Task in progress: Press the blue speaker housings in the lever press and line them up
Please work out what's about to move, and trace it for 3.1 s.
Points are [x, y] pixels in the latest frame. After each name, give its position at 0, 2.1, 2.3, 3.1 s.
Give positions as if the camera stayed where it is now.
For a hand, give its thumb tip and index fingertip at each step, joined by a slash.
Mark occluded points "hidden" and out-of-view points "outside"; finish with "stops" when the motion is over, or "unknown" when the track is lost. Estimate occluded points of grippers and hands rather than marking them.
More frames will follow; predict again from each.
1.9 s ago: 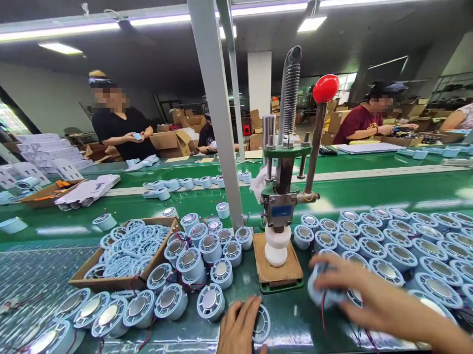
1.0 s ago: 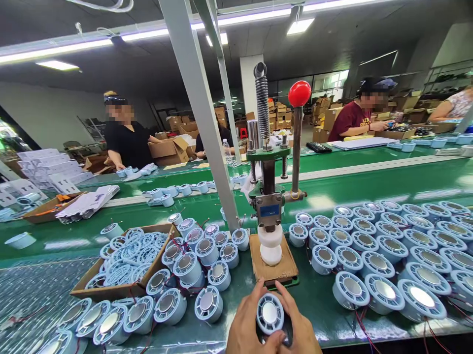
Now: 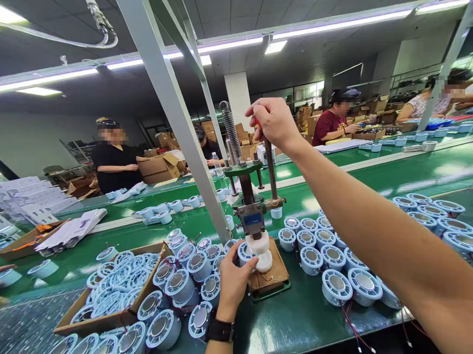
blue speaker housing: [247, 255] [456, 224] outside hidden
blue plastic ring: [247, 251] [460, 219] outside hidden
blue speaker housing: [276, 211] [276, 211] [276, 211] [303, 203]
right hand: [256, 113]/[246, 122] [439, 225]/[459, 211] outside [294, 202]/[296, 200]

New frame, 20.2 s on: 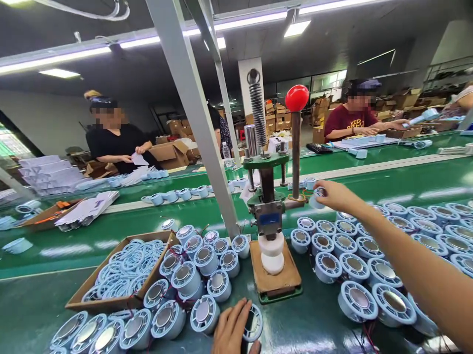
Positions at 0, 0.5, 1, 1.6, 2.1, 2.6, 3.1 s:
blue speaker housing: [319, 197] [301, 317] [278, 329] [257, 255] [272, 262] [269, 265] [271, 275]
blue plastic ring: [251, 323] [255, 321] [278, 323] [256, 249] hidden hidden hidden
left hand: [249, 337]/[249, 302] [259, 336]/[253, 301] [272, 340]/[268, 294] [263, 257]/[254, 239] [283, 259]/[275, 240] [282, 271]/[269, 240] [135, 267]/[136, 266]
right hand: [315, 192]/[315, 194] [312, 339]/[287, 297] [282, 336]/[279, 298] [298, 90]/[288, 72] [292, 81]/[274, 93] unknown

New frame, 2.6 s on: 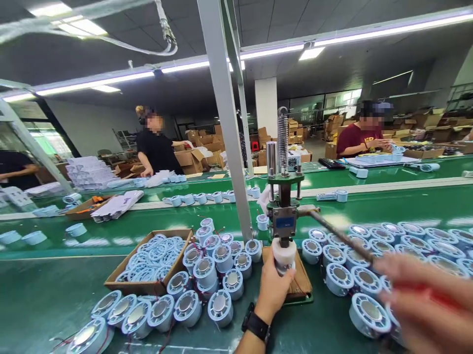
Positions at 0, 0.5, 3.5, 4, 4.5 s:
blue speaker housing: hidden hidden [316, 324] [296, 330] [289, 317]
blue plastic ring: hidden hidden hidden [295, 325] [289, 312]
left hand: [297, 274]/[285, 244] [169, 252]/[169, 251] unknown

